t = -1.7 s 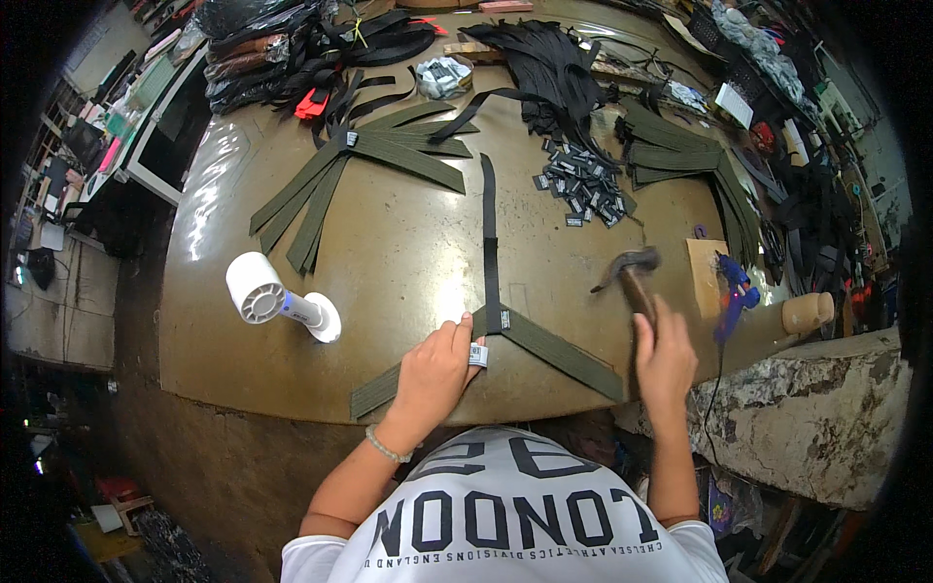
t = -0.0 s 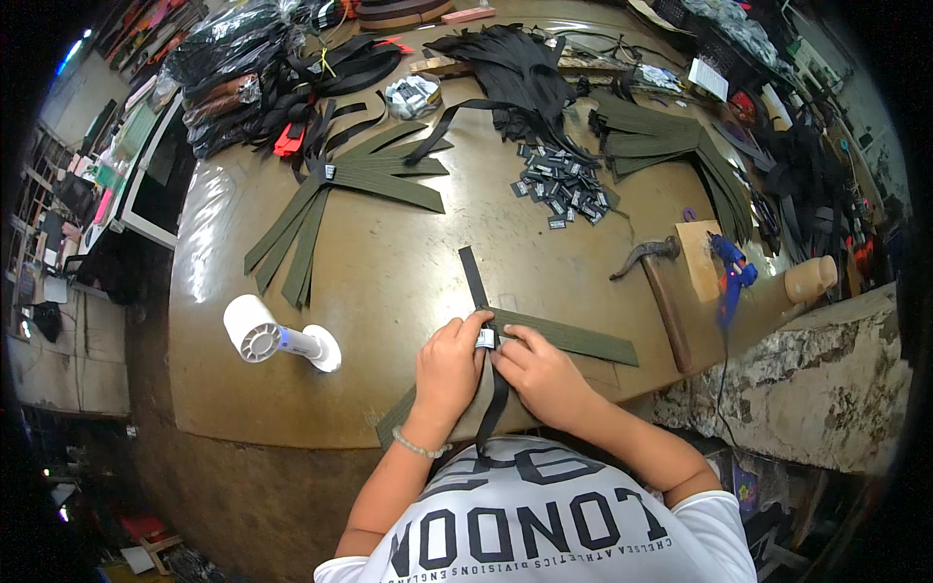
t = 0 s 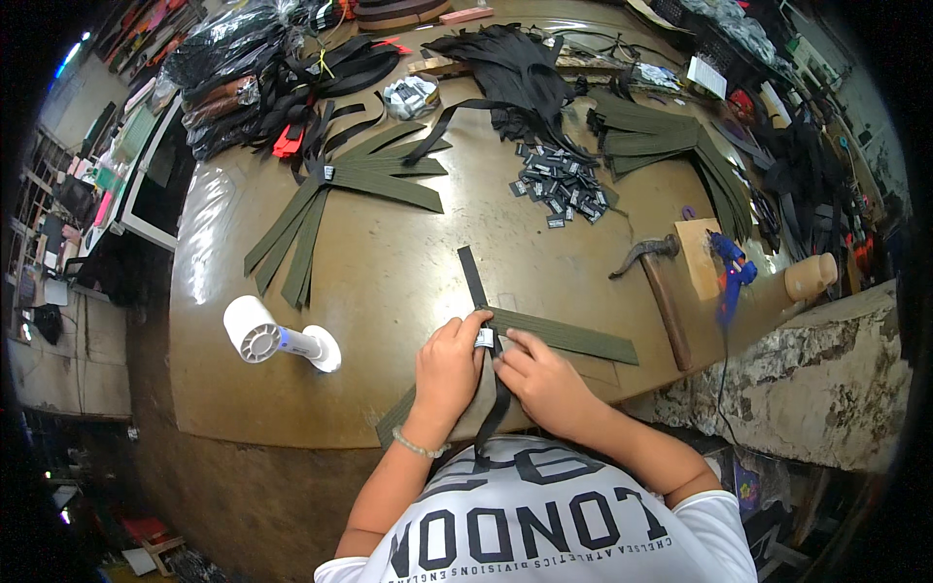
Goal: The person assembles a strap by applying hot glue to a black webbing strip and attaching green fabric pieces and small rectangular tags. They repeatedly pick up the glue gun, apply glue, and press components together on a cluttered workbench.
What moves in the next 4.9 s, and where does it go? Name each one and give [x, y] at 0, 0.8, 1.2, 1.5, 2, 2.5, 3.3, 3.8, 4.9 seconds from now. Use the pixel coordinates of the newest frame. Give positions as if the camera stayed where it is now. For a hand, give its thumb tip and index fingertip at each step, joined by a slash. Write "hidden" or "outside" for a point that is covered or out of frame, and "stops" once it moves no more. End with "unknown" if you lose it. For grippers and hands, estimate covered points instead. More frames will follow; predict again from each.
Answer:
blue hot glue gun: [736, 267] [607, 276] [539, 280] [542, 299] [550, 334] [731, 248] [736, 269] stops
bunch of black-and-white labels: [484, 338] [468, 359] [469, 362] [469, 360] [469, 360] [436, 355] [443, 356] [452, 360] [401, 344]
single black-and-white label: hidden hidden hidden hidden hidden hidden [477, 372] [497, 337] [471, 416]
left hand: [478, 346]/[486, 315] [470, 347]/[472, 332] [472, 344]/[474, 328] [472, 341]/[474, 329] [470, 343]/[472, 328] [453, 339]/[452, 320] [455, 342]/[472, 306] [477, 343]/[491, 318] [422, 342]/[424, 330]
right hand: [512, 385]/[501, 369] [614, 289]/[632, 249] [534, 297]/[552, 258] [536, 319]/[556, 279] [543, 352]/[564, 314] [721, 256]/[727, 255] [489, 359]/[482, 348] [516, 349]/[508, 347] [503, 415]/[491, 398]

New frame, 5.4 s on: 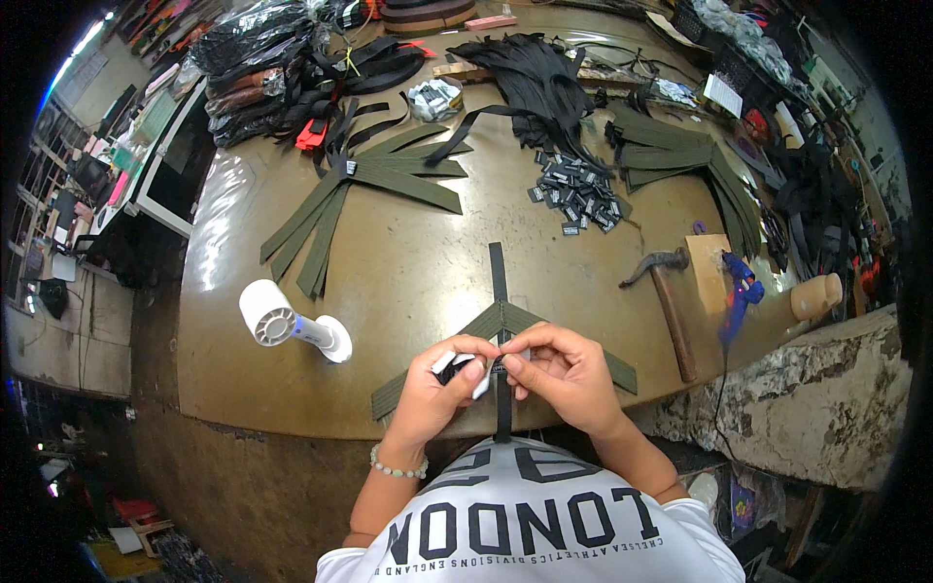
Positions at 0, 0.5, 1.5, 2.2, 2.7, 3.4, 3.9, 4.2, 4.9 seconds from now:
claw hammer with wooden handle: [672, 315] [672, 315] [672, 315] [672, 315] [672, 315] [672, 315] [672, 315] [671, 314] [556, 312]
bunch of black-and-white labels: [449, 366] [445, 365] [457, 378] [470, 329] [470, 326] [480, 328] [503, 330] [473, 316] [484, 323]
single black-and-white label: [493, 370] [496, 365] [504, 363] [498, 319] stops
left hand: [478, 362]/[488, 355] [477, 350]/[473, 353] [497, 367]/[492, 353] [489, 323]/[474, 323] [489, 322]/[478, 317] [493, 327]/[489, 318] [510, 333]/[506, 297] [474, 321]/[476, 290] [497, 322]/[482, 306]
right hand: [508, 366]/[503, 346] [495, 380]/[489, 355] [514, 365]/[504, 356] [501, 317]/[515, 316] [529, 354]/[547, 331] [518, 298]/[504, 291] [535, 224]/[533, 197] [670, 314]/[676, 318] [562, 315]/[577, 320]

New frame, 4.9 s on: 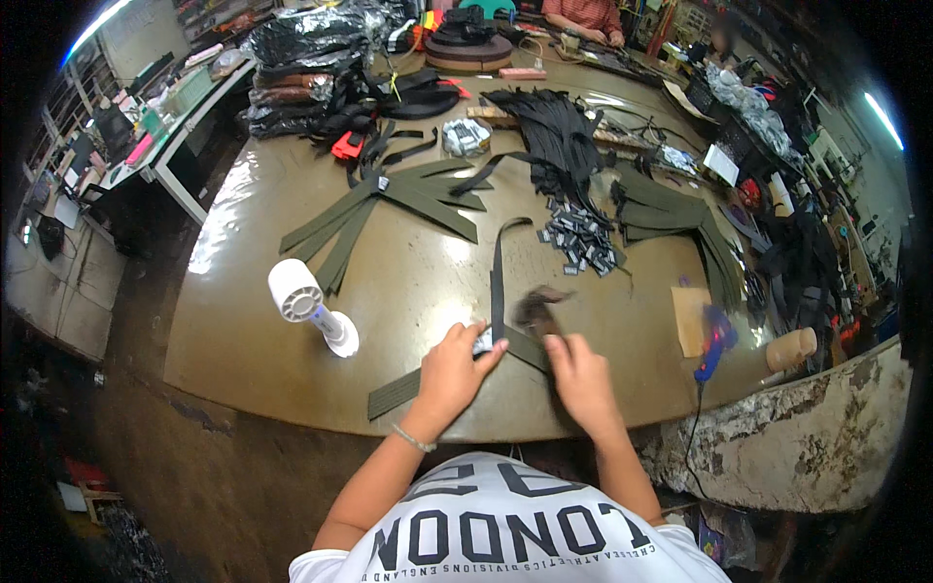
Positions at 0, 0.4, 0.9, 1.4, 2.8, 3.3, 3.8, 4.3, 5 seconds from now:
claw hammer with wooden handle: [551, 338] [647, 344] [646, 342] [648, 358] stops
green V-shaped strap with attached black webbing: [497, 337] [528, 291] [357, 193] [377, 186] stops
bunch of black-and-white labels: [483, 343] [512, 275] [339, 185] [347, 150] [552, 90] [518, 211] [469, 363] [499, 359] [425, 397]
bundle of glue sticks: hidden hidden hidden hidden [713, 120] [455, 246] [452, 316] [476, 322] [742, 280]
single long glue stick: hidden hidden hidden hidden hidden hidden hidden [653, 357] [820, 296]
left hand: [496, 342]/[482, 328] [514, 280]/[507, 275] [344, 187]/[337, 179] [362, 139]/[356, 140] [573, 91]/[564, 87] [538, 288]/[523, 279] [514, 364]/[502, 346] [530, 358]/[523, 328] [463, 386]/[458, 387]
right hand: [555, 342]/[566, 351] [642, 347]/[656, 347] [634, 346]/[649, 344] [798, 212]/[795, 213] [756, 97]/[748, 100] [544, 334]/[541, 300] [529, 408]/[541, 408] [582, 428]/[582, 395] [783, 310]/[774, 309]

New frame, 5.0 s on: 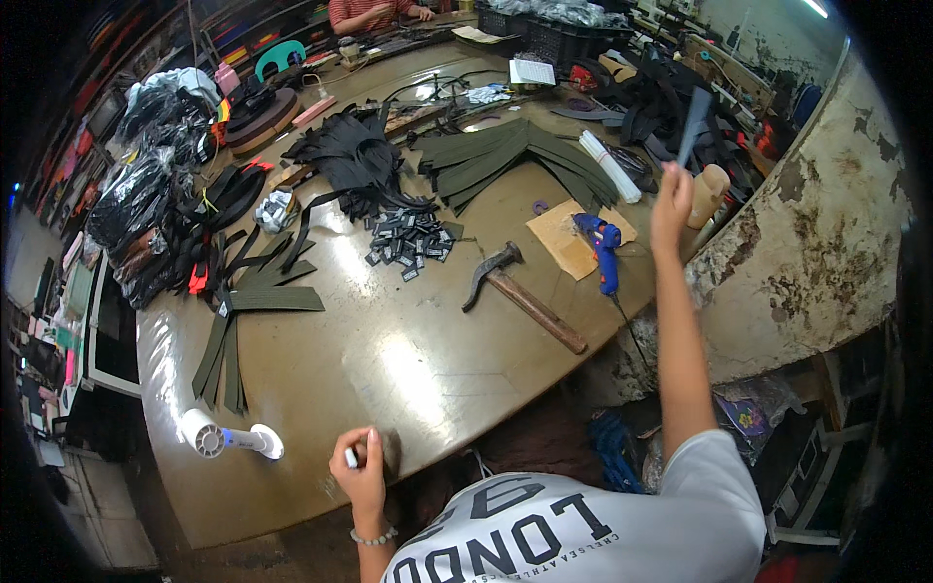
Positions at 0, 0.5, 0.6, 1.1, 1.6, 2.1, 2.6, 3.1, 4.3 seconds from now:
bunch of black-and-white labels: [351, 458] hidden hidden hidden hidden [378, 504] [365, 468] [363, 468] [410, 474]
single long glue stick: [692, 131] [683, 231] [681, 227] [663, 269] [661, 261] stops
black webbing strip: hidden hidden hidden hidden hidden hidden hidden [405, 170] [367, 362]
left hand: [376, 432]/[374, 435] [441, 445]/[442, 441] [439, 439]/[436, 434] [437, 439]/[430, 433] [451, 465]/[449, 454] [398, 489]/[403, 482] [374, 441]/[375, 437] [371, 440]/[372, 436] [423, 458]/[415, 458]
right hand: [664, 168]/[657, 172] [635, 229]/[622, 228] [634, 228]/[620, 228] [625, 247]/[630, 247] [618, 244]/[632, 221] [413, 226]/[414, 223] [405, 200]/[411, 195] [406, 181]/[411, 176] [325, 285]/[327, 287]

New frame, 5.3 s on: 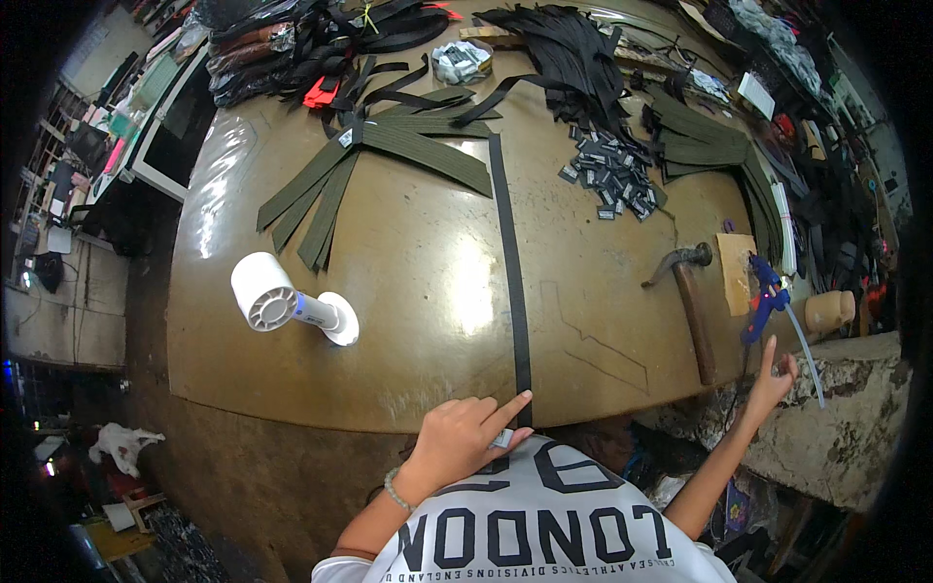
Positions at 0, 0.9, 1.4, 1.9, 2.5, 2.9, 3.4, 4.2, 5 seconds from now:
blue hot glue gun: [767, 291] [586, 305] [579, 268] [767, 284] [769, 284] [770, 285] [770, 285] [770, 285] [603, 285]
bunch of black-and-white labels: [503, 437] [500, 439] [498, 440] [486, 436] [484, 439] [488, 436] [493, 436] [485, 349] [485, 351]
single long glue stick: [808, 354] [703, 250] [686, 203] [803, 351] [812, 354] [812, 354] [812, 354] [812, 354] [734, 252]
green V-shaped strap: hidden hidden hidden hidden [739, 153] [770, 112] [514, 305] stops
left hand: [525, 433]/[528, 391] [527, 435]/[530, 394] [523, 438]/[526, 398] [516, 433]/[516, 397] [513, 434]/[513, 399] [518, 431]/[518, 396] [521, 431]/[523, 392] [498, 342]/[508, 316] [502, 332]/[494, 306]
right hand: [775, 332]/[777, 338] [584, 329]/[595, 280] [571, 296]/[580, 253] [761, 282]/[770, 288] [739, 167]/[747, 164] [767, 110]/[769, 102] [517, 313]/[518, 288] [524, 325]/[524, 296] [598, 299]/[618, 262]

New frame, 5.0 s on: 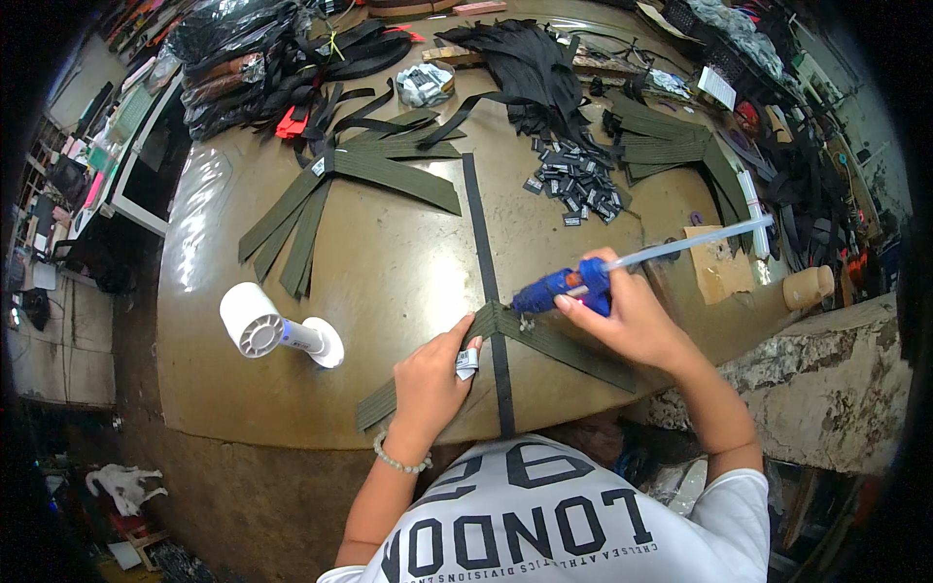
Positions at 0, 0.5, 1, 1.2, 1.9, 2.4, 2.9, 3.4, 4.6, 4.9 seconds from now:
blue hot glue gun: [570, 289] [548, 301] [665, 283] [755, 278] stops
bunch of black-and-white labels: [466, 363] [468, 360] [464, 361] [459, 364] [404, 382] [448, 387] [453, 338] [461, 351] [466, 360] [475, 360]
single long glue stick: [688, 243] [656, 241] [756, 293] [799, 329] stops
black webbing strip: [488, 284] [488, 284] [488, 284] [488, 284] [488, 284] [488, 284] [488, 284] [497, 313] [492, 296] [491, 302]
green V-shaped strap: [496, 318] [494, 316] [493, 317] [492, 320] [494, 321] [494, 321] [493, 331] stops
small black tag: hidden hidden hidden hidden [574, 231] [499, 376] [479, 325] [479, 332] hidden hidden
left hand: [480, 343]/[471, 319] [480, 341]/[471, 316] [477, 341]/[470, 316] [466, 339]/[464, 317] [420, 364]/[435, 344] [488, 374]/[482, 371] [479, 333]/[460, 339] [482, 338]/[469, 325] [491, 346]/[482, 332] [495, 349]/[486, 326]
right hand: [568, 302]/[586, 265] [543, 317]/[567, 280] [671, 304]/[677, 289] [750, 279]/[753, 297] [565, 237]/[571, 228] [507, 384]/[504, 369] [527, 346]/[532, 338] [512, 426]/[506, 405] [498, 323]/[496, 316] [500, 325]/[518, 314]

